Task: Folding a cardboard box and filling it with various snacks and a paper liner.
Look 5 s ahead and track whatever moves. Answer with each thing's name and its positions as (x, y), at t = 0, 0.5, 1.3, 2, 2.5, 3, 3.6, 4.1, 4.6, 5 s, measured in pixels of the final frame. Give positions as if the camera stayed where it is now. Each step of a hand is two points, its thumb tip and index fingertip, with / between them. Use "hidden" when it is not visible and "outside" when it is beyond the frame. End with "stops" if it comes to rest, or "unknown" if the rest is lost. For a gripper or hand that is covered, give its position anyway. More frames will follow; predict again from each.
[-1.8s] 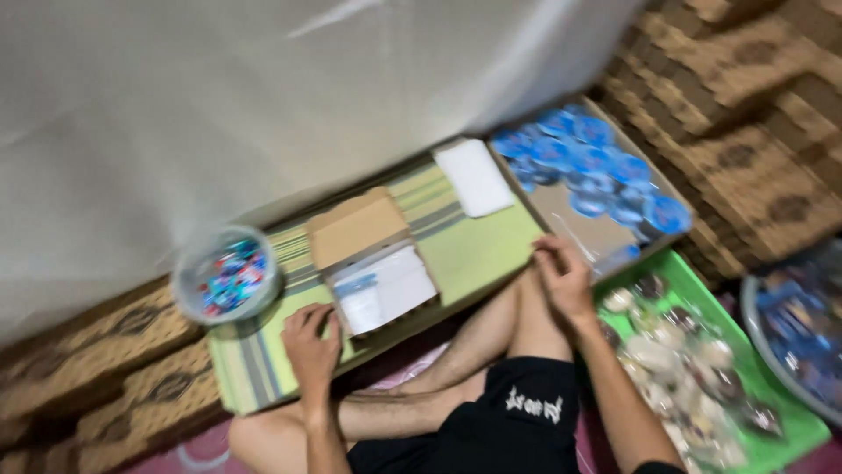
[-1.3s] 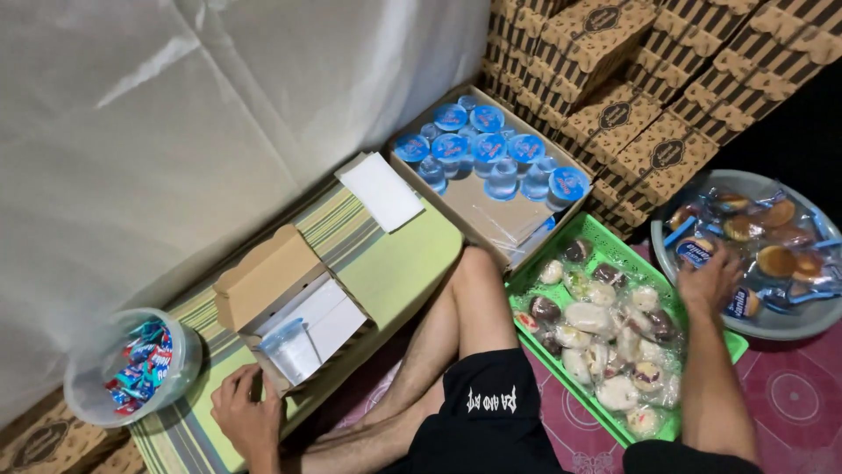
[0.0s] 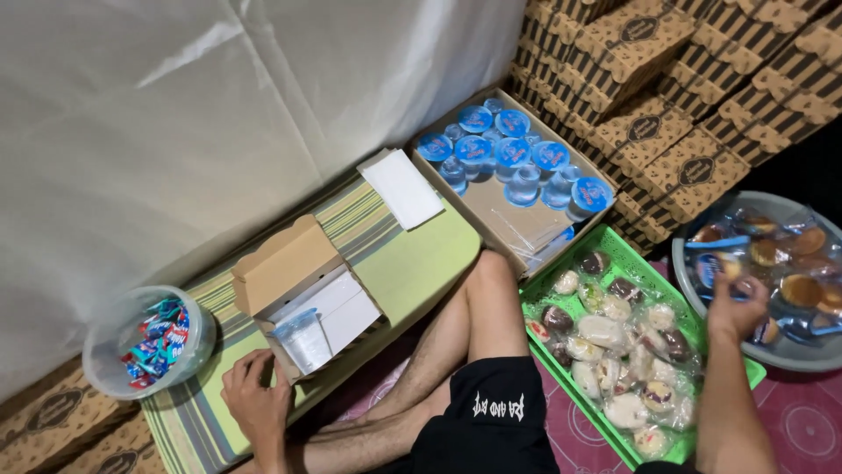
blue Susu Vanila bread packet: (718, 270) (593, 252) (352, 360) (343, 387) (326, 356) (334, 362) (350, 389) (346, 388) (343, 358) (319, 310)
left hand: (278, 362)/(272, 353) (275, 361)/(271, 353) (298, 384)/(266, 364) (291, 376)/(306, 362) (320, 390)/(296, 361) (354, 396)/(324, 369) (316, 390)/(300, 375) (308, 378)/(311, 370) (305, 361)/(288, 336) (303, 308)/(287, 293)
right hand: (718, 279)/(747, 279) (605, 253)/(610, 247) (353, 350)/(356, 333) (354, 328)/(341, 338) (369, 352)/(358, 343) (364, 359)/(353, 340) (367, 346)/(351, 329) (363, 342)/(356, 342) (363, 309)/(361, 316) (330, 276)/(326, 279)

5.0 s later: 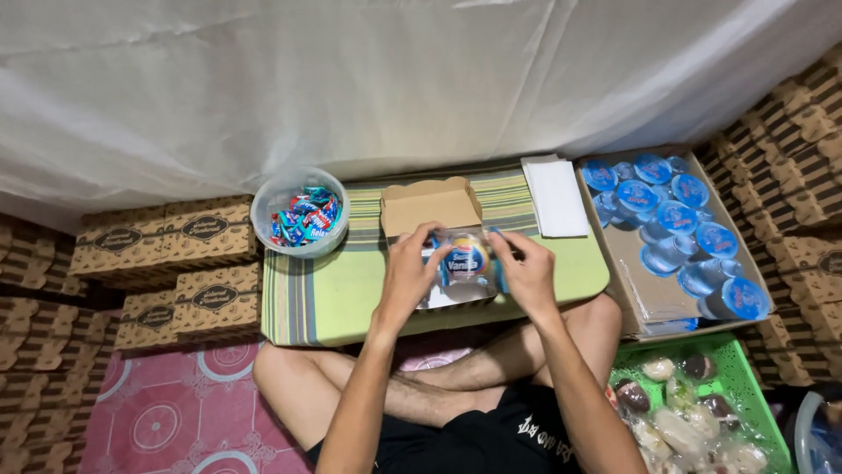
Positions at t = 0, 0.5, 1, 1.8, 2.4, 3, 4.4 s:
left hand: (451, 250)/(444, 231) (433, 251)/(427, 236) (451, 263)/(446, 246) (446, 273)/(441, 246) (387, 253)/(380, 246) (388, 270)/(387, 262) (388, 267)/(388, 262)
right hand: (493, 236)/(486, 237) (475, 248)/(479, 223) (472, 265)/(467, 236) (473, 268)/(461, 234) (478, 270)/(479, 241) (637, 328)/(636, 317) (646, 359)/(671, 356)

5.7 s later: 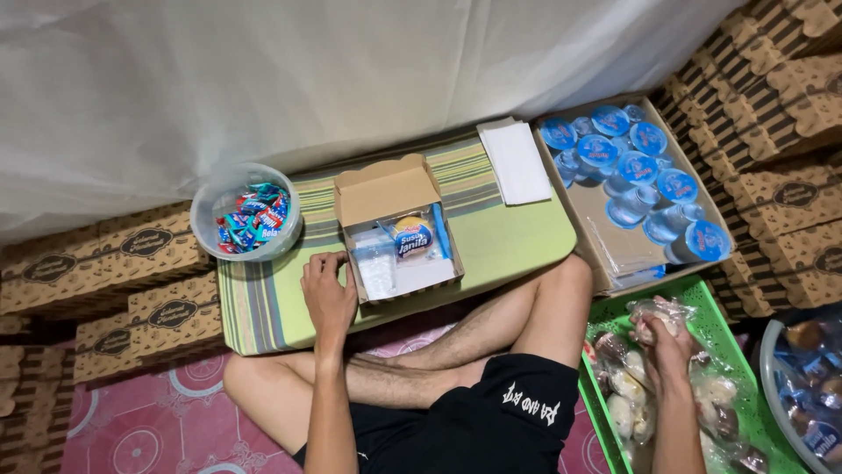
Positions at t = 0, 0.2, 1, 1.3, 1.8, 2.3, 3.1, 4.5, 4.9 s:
plastic-wrapped white and pink cupcake: (654, 321) (647, 322) (491, 281) (432, 286) (423, 308) (415, 298) (399, 308) (389, 288) (399, 275)
left hand: (350, 267)/(346, 258) (349, 268)/(346, 258) (335, 264)/(334, 260) (399, 284)/(390, 262) (397, 296)/(393, 280) (394, 283)/(405, 279) (377, 267)/(386, 264) (376, 260)/(376, 262) (388, 270)/(379, 254)
right hand: (646, 315)/(666, 306) (637, 312)/(642, 305) (489, 280)/(498, 257) (431, 284)/(434, 260) (440, 262)/(438, 266) (442, 253)/(440, 247) (430, 253)/(430, 239) (421, 269)/(419, 248) (420, 271)/(429, 239)

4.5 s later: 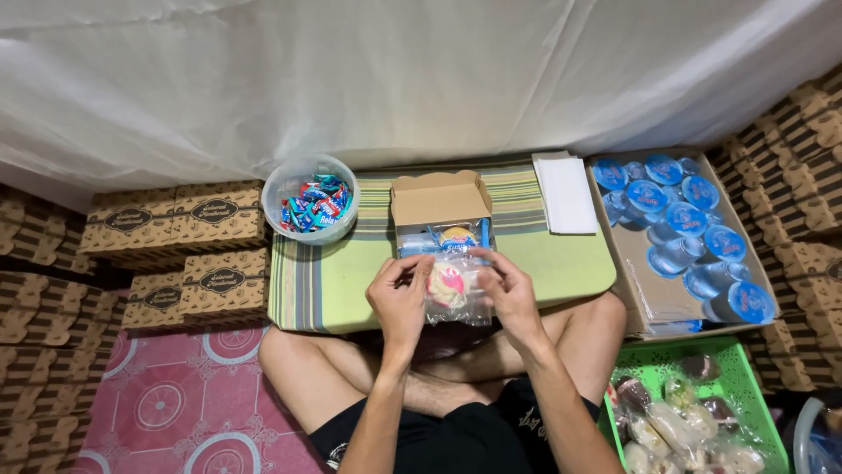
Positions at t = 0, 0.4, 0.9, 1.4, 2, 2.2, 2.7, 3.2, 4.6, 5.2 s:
plastic-wrapped white and pink cupcake: (450, 283) (460, 273) (465, 277) (465, 278) (469, 286) (469, 282) (474, 303) (489, 296) (475, 287) (476, 288)
left hand: (433, 257)/(431, 259) (442, 268)/(433, 253) (447, 277)/(440, 266) (455, 283)/(438, 259) (458, 291)/(442, 275) (448, 281)/(430, 263) (468, 310)/(456, 284) (419, 281)/(411, 263) (449, 285)/(450, 276) (450, 292)/(443, 283)
right hand: (473, 273)/(471, 254) (471, 275)/(483, 246) (468, 281)/(481, 257) (463, 285)/(476, 261) (459, 297)/(470, 281) (463, 287)/(472, 277) (486, 280)/(484, 248) (493, 275)/(494, 267) (501, 265)/(491, 263) (505, 269)/(496, 270)

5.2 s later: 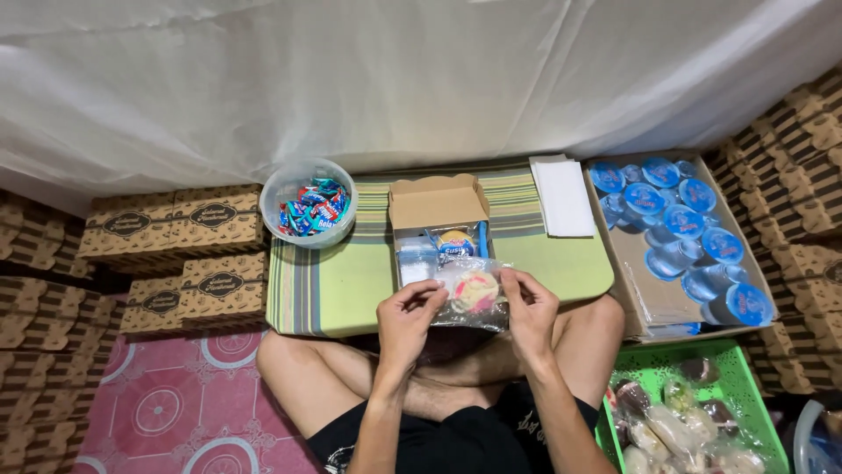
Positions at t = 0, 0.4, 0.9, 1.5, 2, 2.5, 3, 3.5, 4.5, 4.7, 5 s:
plastic-wrapped white and pink cupcake: (474, 291) (470, 296) (463, 302) (461, 302) (460, 308) (477, 292) (466, 310) (473, 307) (472, 289) (472, 278) (465, 269)
left hand: (447, 295)/(441, 286) (435, 287)/(429, 275) (444, 283)/(453, 280) (441, 281)/(451, 283) (439, 287)/(441, 277) (464, 317)/(463, 277) (446, 319)/(445, 300) (457, 314)/(434, 302) (459, 298)/(453, 258) (456, 286)/(462, 261) (445, 280)/(454, 259)
right hand: (502, 272)/(493, 273) (496, 278)/(487, 279) (482, 286)/(481, 278) (468, 310)/(467, 287) (469, 308)/(468, 290) (491, 288)/(484, 274) (471, 346)/(469, 292) (475, 331)/(485, 278) (496, 289)/(482, 264) (492, 278)/(488, 258) (486, 269)/(480, 257)

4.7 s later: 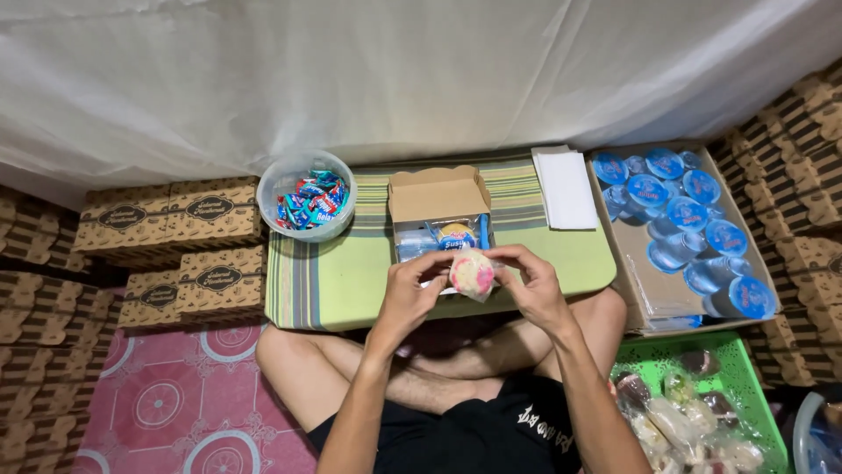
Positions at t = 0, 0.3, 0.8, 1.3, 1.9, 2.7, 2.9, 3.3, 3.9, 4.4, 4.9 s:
plastic-wrapped white and pink cupcake: (471, 273) (464, 264) (459, 260) (462, 277) (452, 272) stops
small red and blue wrapped candy: hidden hidden hidden hidden hidden hidden hidden hidden (356, 228) (442, 277) (448, 277)
left hand: (455, 281)/(460, 256) (444, 276)/(452, 254) (441, 277)/(444, 250) (447, 288)/(443, 262) (434, 270)/(444, 259) (280, 194)/(284, 195) (288, 195)/(284, 192) (294, 198)/(286, 192) (364, 241)/(357, 217) (451, 287)/(441, 262) (449, 283)/(442, 269)
right hand: (491, 273)/(487, 253) (485, 264)/(479, 251) (480, 280)/(472, 245) (488, 288)/(478, 263) (488, 264)/(478, 248) (497, 246)/(492, 238) (498, 247)/(492, 239) (498, 246)/(492, 239) (517, 241)/(514, 233) (456, 279)/(458, 270) (454, 286)/(460, 279)

